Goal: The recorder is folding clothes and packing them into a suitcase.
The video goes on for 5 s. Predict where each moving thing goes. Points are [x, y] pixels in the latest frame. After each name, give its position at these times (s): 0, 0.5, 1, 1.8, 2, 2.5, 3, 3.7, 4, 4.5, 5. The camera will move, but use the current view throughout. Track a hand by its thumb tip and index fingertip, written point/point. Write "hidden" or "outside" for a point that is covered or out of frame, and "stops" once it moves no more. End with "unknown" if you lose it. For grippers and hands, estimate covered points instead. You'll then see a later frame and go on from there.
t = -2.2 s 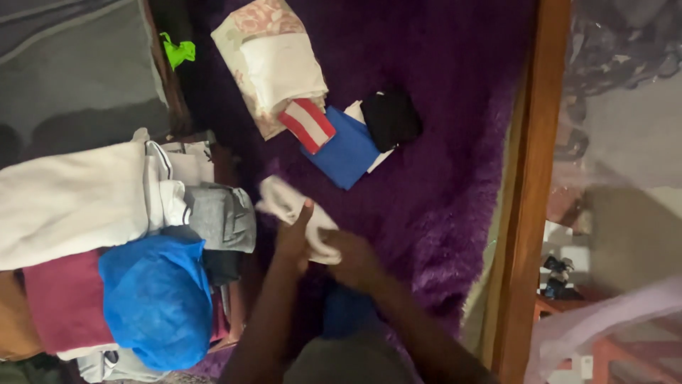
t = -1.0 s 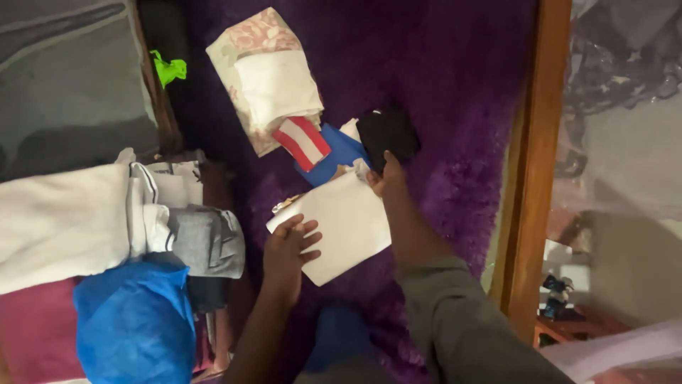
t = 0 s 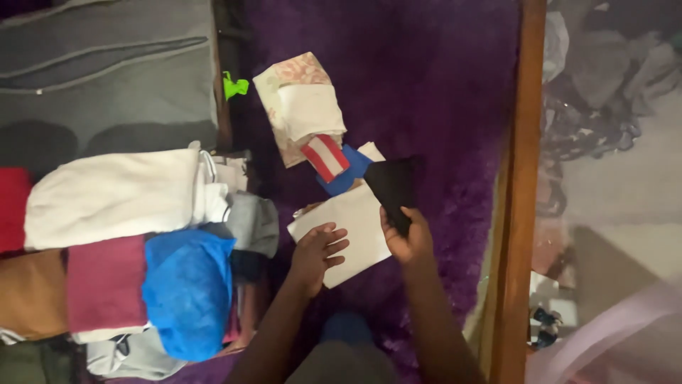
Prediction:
black garment with teal trim: [392, 189] [316, 221] [302, 189] [255, 233] [275, 221] [249, 237] [214, 219] [254, 253] [228, 251] [214, 266] [212, 285]
left hand: [326, 231]/[334, 227] [298, 218]/[304, 205] [219, 215]/[259, 187] [125, 271]/[161, 217] [229, 244]/[225, 218] [117, 300]/[186, 239] [97, 287]/[110, 230] [212, 372]/[160, 287] [242, 357]/[141, 255] [211, 370]/[126, 279] [147, 322]/[98, 287]
right hand: [402, 208]/[398, 201] [322, 266]/[325, 252] [360, 195]/[341, 164] [259, 342]/[223, 272] [260, 291]/[252, 236] [253, 289]/[248, 239] [277, 297]/[256, 260] [233, 305]/[234, 254] [207, 327]/[194, 272] [227, 351]/[206, 270] [212, 332]/[208, 307]

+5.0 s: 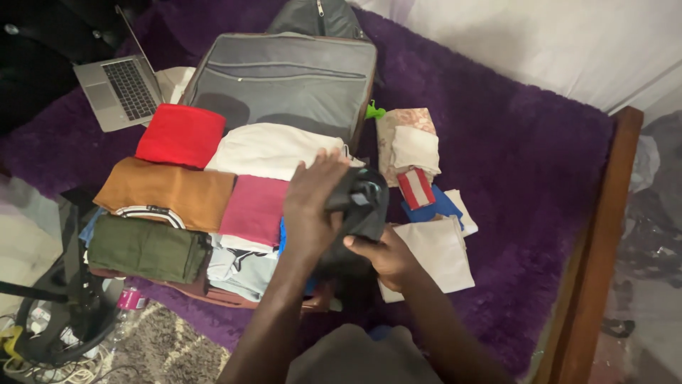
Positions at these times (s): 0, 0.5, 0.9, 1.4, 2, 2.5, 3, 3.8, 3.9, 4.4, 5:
black garment with teal trim: [359, 213] [383, 195] [389, 197] [395, 222] [403, 226] [378, 217] [397, 189] [205, 269] [161, 297] [67, 357] outside
left hand: [334, 206]/[344, 160] [367, 217]/[347, 159] [390, 194]/[370, 173] [393, 237]/[381, 225] [357, 160]/[419, 162] [324, 139]/[365, 120] [408, 223]/[408, 195] [190, 326]/[195, 288] [127, 377]/[138, 313] [29, 373]/[85, 322] outside
right hand: [350, 244]/[347, 230] [389, 205]/[390, 188] [390, 203]/[380, 198] [407, 259]/[398, 254] [416, 298]/[417, 290] [440, 321]/[432, 315] [406, 253]/[413, 236] [221, 311]/[212, 299] [192, 331]/[188, 306] outside/[90, 359] outside/[193, 373]

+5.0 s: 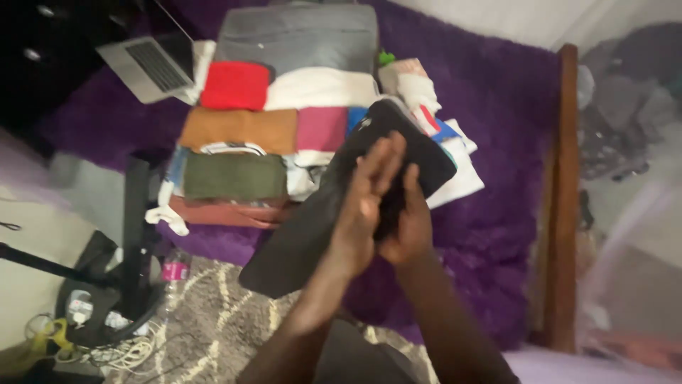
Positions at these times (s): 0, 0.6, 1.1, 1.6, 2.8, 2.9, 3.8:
black garment with teal trim: [343, 197] [425, 186] [451, 171] [463, 166] [450, 144] [446, 144] [485, 114]
left hand: [363, 206]/[385, 143] [412, 197]/[412, 176] [461, 151]/[466, 151] [468, 123]/[462, 129] [415, 87]/[435, 111] [420, 89]/[440, 111] [457, 121]/[463, 104]
right hand: [428, 177]/[392, 147] [437, 178]/[442, 156] [466, 177]/[521, 112] [473, 158]/[476, 151] [476, 155]/[452, 142] [463, 157]/[443, 140] [493, 132]/[478, 111]

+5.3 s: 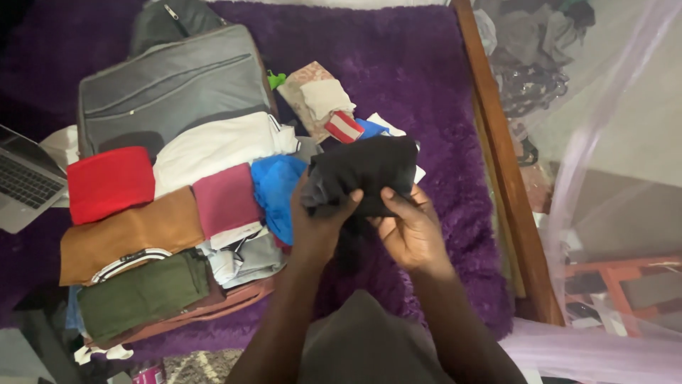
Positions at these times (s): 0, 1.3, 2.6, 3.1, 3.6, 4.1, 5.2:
black garment with teal trim: [362, 176] [377, 210] [396, 190] [356, 198] [384, 198] [382, 195] [375, 184]
left hand: [361, 193]/[341, 164] [367, 198]/[375, 186] [386, 180]/[347, 166] [355, 172]/[369, 172] [358, 176]/[383, 177] [363, 181]/[373, 188] [344, 166]/[356, 167]
right hand: [390, 192]/[390, 175] [382, 218]/[385, 216] [407, 225]/[391, 179] [371, 220]/[384, 167] [413, 194]/[397, 175] [407, 195]/[401, 165] [364, 221]/[364, 201]

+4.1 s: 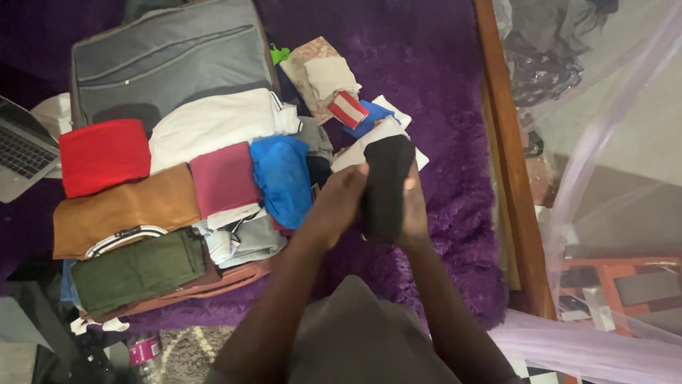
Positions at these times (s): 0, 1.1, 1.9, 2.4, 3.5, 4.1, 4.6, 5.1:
black garment with teal trim: [386, 187] [378, 175] [364, 179] [366, 178] [326, 233] [245, 267] [231, 242] [236, 243]
left hand: [367, 171]/[376, 178] [349, 156]/[360, 157] [331, 171]/[357, 170] [376, 192]/[372, 170] [319, 234]/[305, 222] [228, 272]/[220, 274] [231, 248]/[210, 239] [249, 265]/[238, 237]
right hand: [412, 188]/[407, 156] [365, 212]/[366, 191] [419, 169]/[393, 149] [390, 190]/[399, 156] [359, 232]/[333, 233] [271, 258]/[286, 229] [256, 263]/[248, 235] [257, 263]/[249, 233]

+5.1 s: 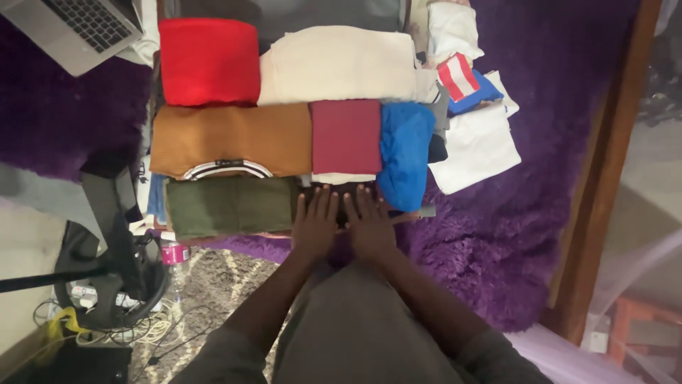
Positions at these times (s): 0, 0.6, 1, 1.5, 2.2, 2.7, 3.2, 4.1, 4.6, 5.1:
left hand: [337, 224]/[333, 192] [346, 227]/[331, 189] [354, 223]/[358, 186] [357, 231]/[357, 186] [350, 233]/[343, 196] [345, 231]/[322, 187] [434, 231]/[433, 199] [519, 180]/[505, 164] [507, 157]/[495, 149] [485, 161]/[474, 153]
right hand: [348, 226]/[348, 194] [377, 218]/[379, 203] [363, 231]/[369, 229] [348, 227]/[372, 220] [356, 239]/[356, 207] [352, 239]/[358, 206] [426, 237]/[428, 223] [491, 186]/[483, 184] [477, 176]/[472, 184] [480, 161]/[473, 164]

